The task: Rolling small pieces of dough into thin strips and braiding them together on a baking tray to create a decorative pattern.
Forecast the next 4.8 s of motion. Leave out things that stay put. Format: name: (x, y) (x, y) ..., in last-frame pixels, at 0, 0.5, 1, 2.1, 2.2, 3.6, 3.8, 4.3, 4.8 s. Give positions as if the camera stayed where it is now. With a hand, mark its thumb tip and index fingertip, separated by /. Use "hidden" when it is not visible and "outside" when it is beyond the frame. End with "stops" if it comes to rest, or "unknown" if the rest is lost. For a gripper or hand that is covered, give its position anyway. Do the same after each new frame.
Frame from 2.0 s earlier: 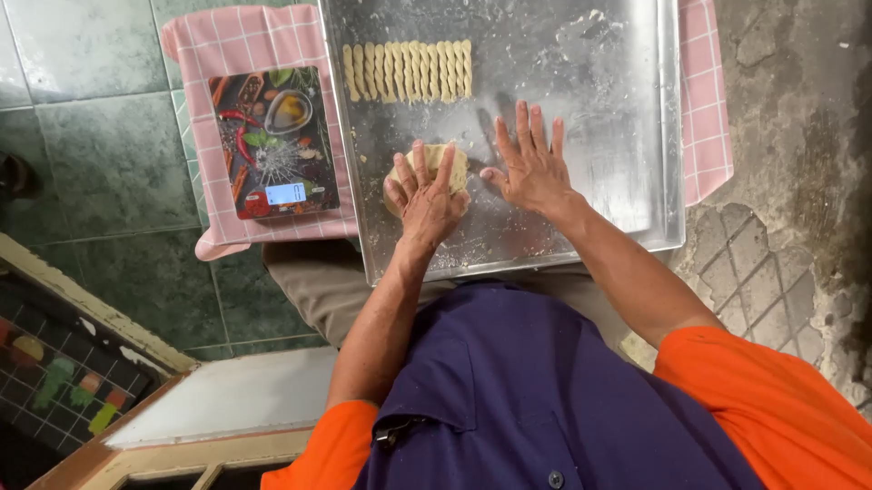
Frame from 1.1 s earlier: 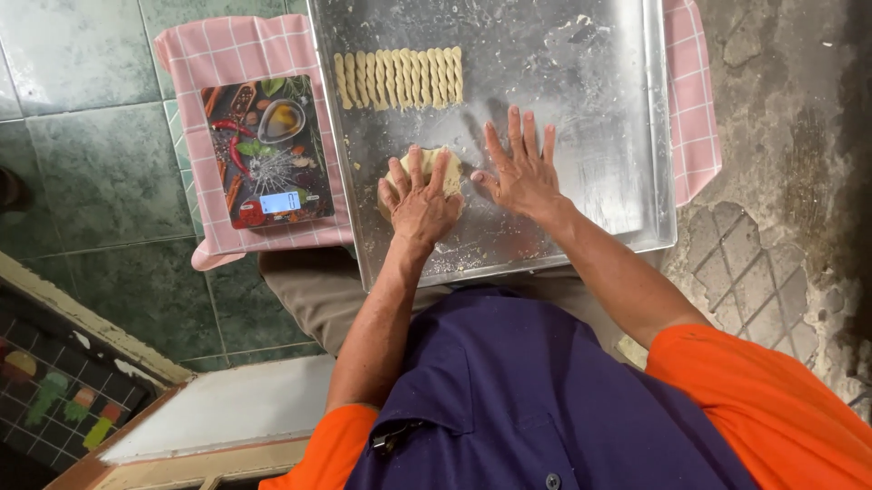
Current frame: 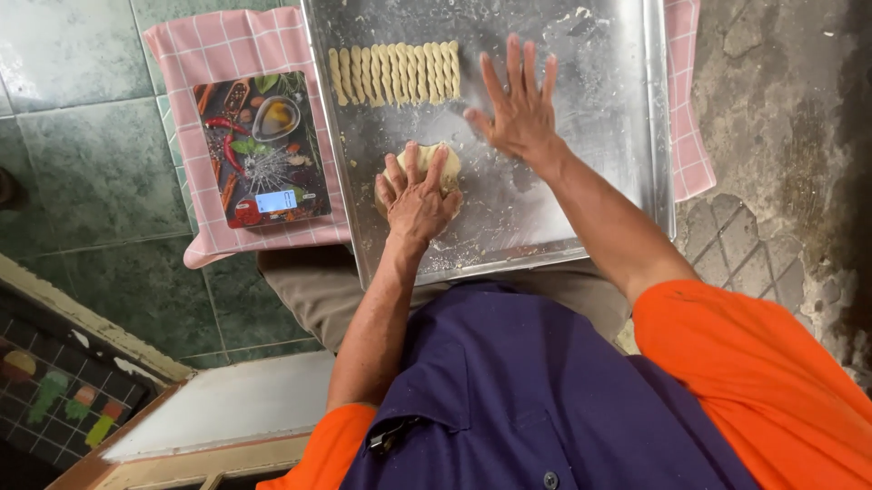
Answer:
right hand: (469, 110)/(485, 54) (469, 203)/(470, 151) (467, 129)/(472, 68) (470, 160)/(465, 104) (469, 128)/(472, 69) (463, 150)/(465, 92) (480, 121)/(485, 63) (478, 147)/(476, 86) (459, 200)/(444, 150)

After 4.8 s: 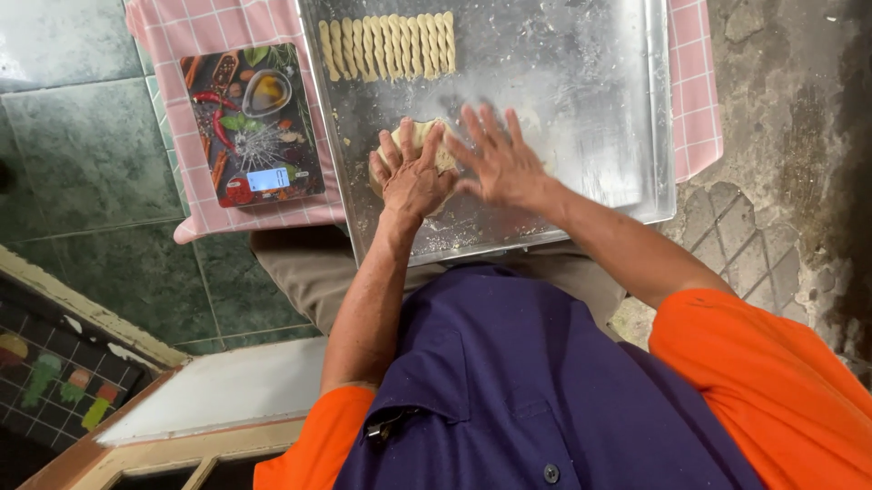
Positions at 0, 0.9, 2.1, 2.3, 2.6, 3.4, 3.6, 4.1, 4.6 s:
right hand: (457, 186)/(442, 136) (466, 150)/(479, 94) (459, 177)/(457, 121) (465, 137)/(473, 78) (486, 92)/(499, 34) (469, 132)/(474, 72) (467, 154)/(472, 94) (488, 114)/(504, 63) (476, 59)/(489, 2)

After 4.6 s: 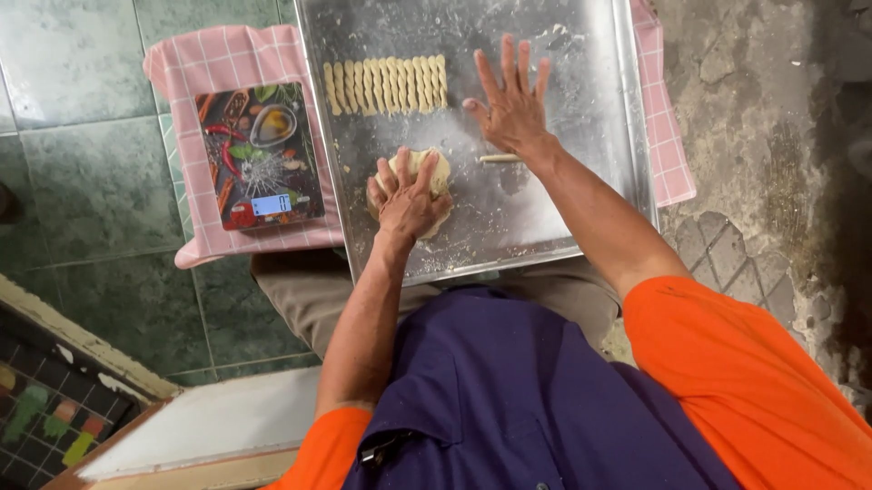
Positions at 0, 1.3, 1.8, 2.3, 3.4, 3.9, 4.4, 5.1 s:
thin strip of dough: (501, 159) (506, 164) (533, 181) (502, 160) (533, 174) (504, 167) (513, 145) (505, 160)
right hand: (470, 101)/(480, 53) (482, 126)/(497, 74) (459, 195)/(462, 148) (494, 119)/(504, 74) (459, 156)/(471, 107) (489, 140)/(500, 93) (510, 67)/(533, 27) (490, 145)/(501, 97)

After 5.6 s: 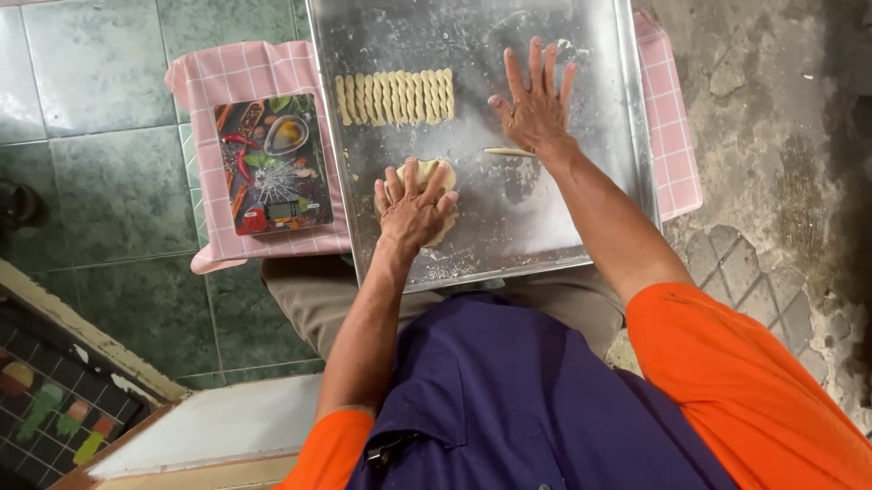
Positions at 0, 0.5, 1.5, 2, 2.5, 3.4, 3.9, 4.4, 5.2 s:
thin strip of dough: (512, 151) (518, 151) (531, 152) (533, 131) (519, 141) (532, 133) (535, 135) (506, 149) (493, 157)
left hand: (451, 194)/(441, 167) (455, 197)/(440, 167) (448, 193)/(436, 167) (447, 191)/(437, 165) (444, 189)/(431, 161) (446, 190)/(434, 162) (443, 185)/(430, 160) (481, 159)/(496, 150) (475, 175)/(486, 168)
right hand: (494, 96)/(511, 52) (476, 147)/(487, 97) (464, 116)/(477, 73) (467, 121)/(481, 79) (543, 140)/(536, 134) (525, 83)/(533, 47) (547, 140)/(545, 140) (519, 148)/(520, 143) (505, 144)/(498, 140)

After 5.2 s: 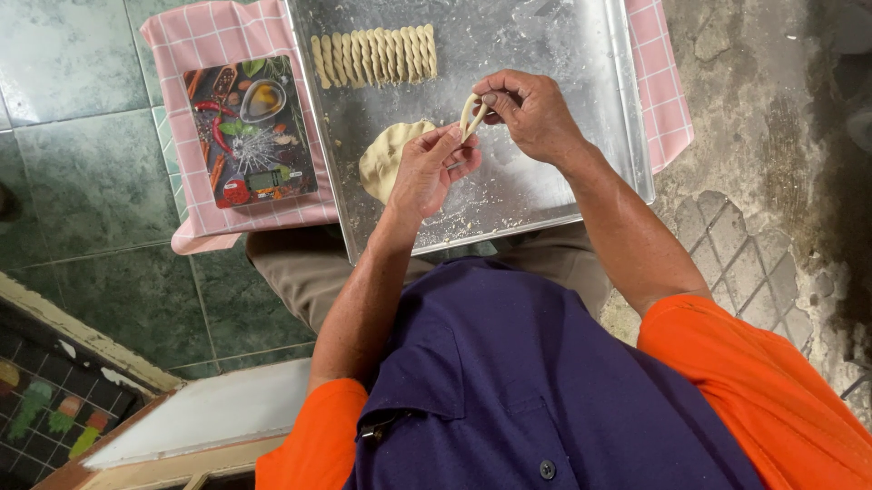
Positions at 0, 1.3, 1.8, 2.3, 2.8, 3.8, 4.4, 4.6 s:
thin strip of dough: (473, 114) (458, 146) (457, 147) (458, 146) (464, 115) (440, 56) (440, 60) (438, 52)
left hand: (455, 134)/(466, 128) (438, 160)/(438, 146) (430, 159)/(431, 145) (432, 160)/(432, 145) (445, 145)/(446, 132) (446, 86)/(446, 85) stops
right hand: (484, 98)/(476, 95) (477, 144)/(476, 138) (477, 143)/(473, 137) (477, 140)/(471, 133) (475, 97)/(473, 96) (440, 30)/(439, 33) (439, 37)/(442, 32) (450, 22)/(450, 34)

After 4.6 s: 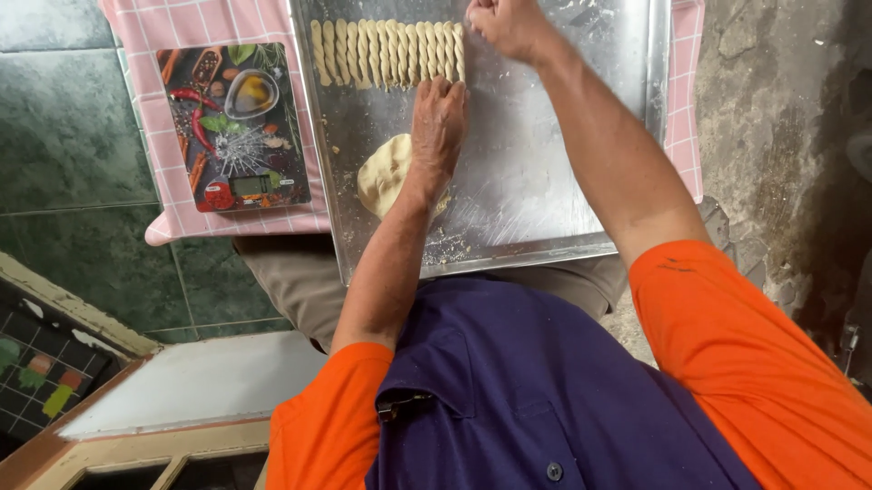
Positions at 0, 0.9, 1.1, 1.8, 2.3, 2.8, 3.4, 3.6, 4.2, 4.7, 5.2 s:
left hand: (464, 93)/(461, 93) (456, 116)/(458, 108) (446, 121)/(447, 120) (428, 166)/(427, 148) (420, 173)/(421, 157) (423, 177)/(423, 161) (470, 111)/(452, 64) (469, 107)/(450, 64) (464, 105)/(448, 71) (438, 192)/(432, 170) (423, 212)/(421, 187)
right hand: (478, 20)/(476, 33) (462, 99)/(459, 93) (454, 93)/(461, 88) (470, 81)/(467, 79) (481, 98)/(469, 85) (482, 94)/(471, 87) (482, 99)/(476, 72) (479, 97)/(476, 60) (462, 109)/(464, 72) (462, 161)/(455, 159) (456, 164)/(457, 165)

